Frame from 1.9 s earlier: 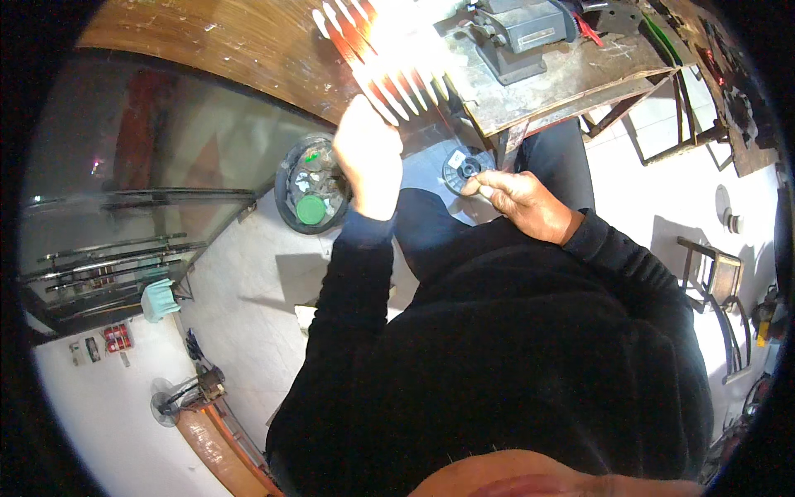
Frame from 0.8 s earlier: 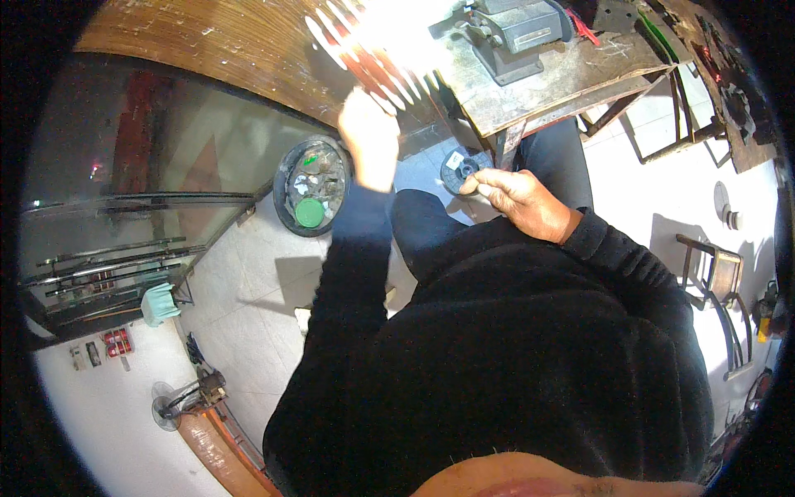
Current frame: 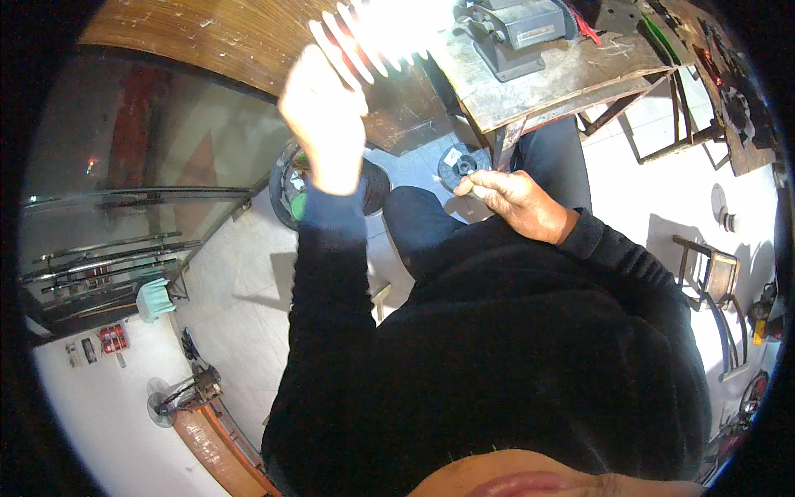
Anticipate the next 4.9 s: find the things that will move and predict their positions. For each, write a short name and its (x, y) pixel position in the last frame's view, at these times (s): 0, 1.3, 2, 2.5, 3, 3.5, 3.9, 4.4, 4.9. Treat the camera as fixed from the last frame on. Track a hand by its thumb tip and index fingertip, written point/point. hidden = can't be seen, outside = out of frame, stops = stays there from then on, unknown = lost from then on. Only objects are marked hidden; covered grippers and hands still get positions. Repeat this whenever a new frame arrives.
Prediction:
ribbed coil winding form with copper wire: (366, 35) (356, 27) (367, 39) (358, 26) (383, 50) (372, 51) (374, 40) (357, 29) (378, 44)
left hand: (324, 65)/(342, 74) (302, 31)/(322, 39) (309, 14)/(322, 18) (308, 45)/(328, 56) (358, 90)/(366, 95) (372, 86)/(379, 94) (325, 13)/(327, 11) (306, 28)/(322, 35) (344, 79)/(355, 88)

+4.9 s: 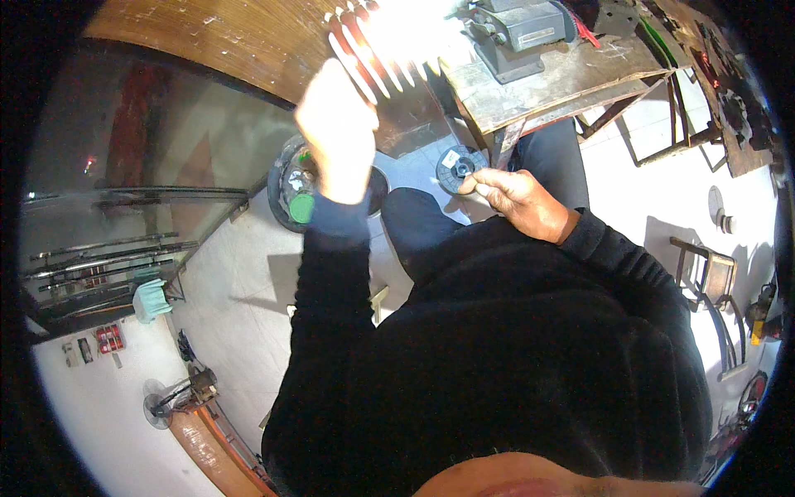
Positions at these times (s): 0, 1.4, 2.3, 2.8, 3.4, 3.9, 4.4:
ribbed coil winding form with copper wire: (380, 45) (389, 52) (371, 37) (378, 36) (382, 29) (356, 29) (354, 28)
left hand: (346, 78)/(356, 88) (372, 85)/(387, 99) (302, 18)/(314, 15) (336, 13)/outside (381, 21)/(369, 2) (370, 43)/(303, 1) (366, 46)/(288, 15)
right hand: (479, 191)/(467, 189) (480, 188)/(469, 188) (453, 149)/(437, 146) (445, 146)/(431, 148) (446, 158)/(437, 134) (521, 182)/(510, 172) (601, 53)/(597, 47)

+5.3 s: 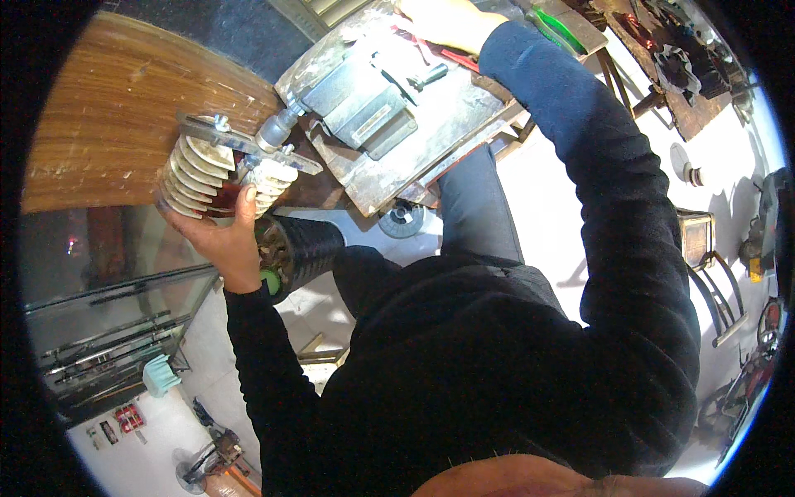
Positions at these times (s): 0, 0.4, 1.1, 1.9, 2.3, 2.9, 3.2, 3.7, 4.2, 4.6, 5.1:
pale pink tying ribbon: (405, 30) (412, 8) (426, 13) outside outside outside (411, 7) (389, 10) (368, 14) outside outside
left hand: (249, 187)/(164, 181) (250, 183)/(157, 180) (230, 202)/(146, 214) (217, 230)/(145, 232) (213, 241)/(144, 236) (211, 242)/(144, 249) (218, 247)/(153, 252) (298, 293)/(254, 257) (304, 279)/(270, 256) (314, 273)/(286, 244) (306, 219)/(251, 157)
right hand: (394, 32)/(400, 26) (421, 14)/(436, 17) (403, 1)/(416, 1) (435, 3)/(454, 15) (437, 12)/(460, 24) outside (434, 3)/(449, 6) (375, 29)/(373, 26) (370, 9)/(372, 4) outside outside

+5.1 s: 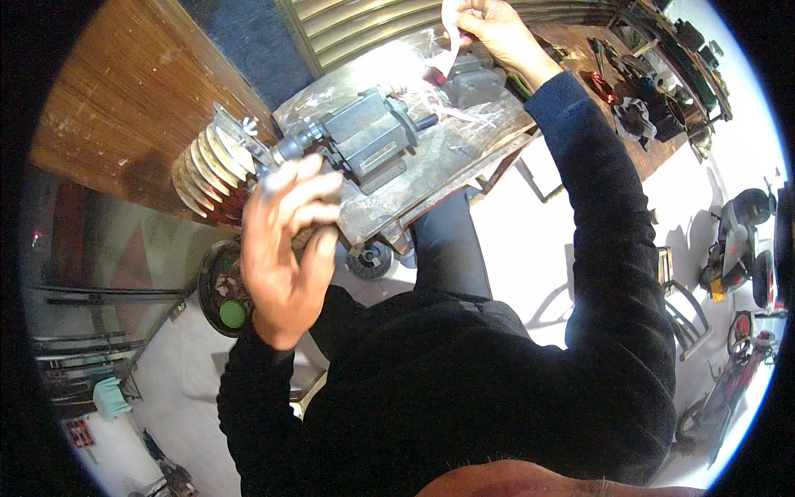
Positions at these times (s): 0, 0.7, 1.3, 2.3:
pale pink tying ribbon: (451, 41) (482, 71) (453, 54) (368, 189)
left hand: (324, 226)/(283, 160) (475, 50)/(470, 23) (413, 32)/(416, 12) (310, 187)/(319, 164)
right hand: (452, 15)/(446, 11) (492, 7)/(487, 8) (450, 23)/(448, 8) (342, 176)/(341, 166)

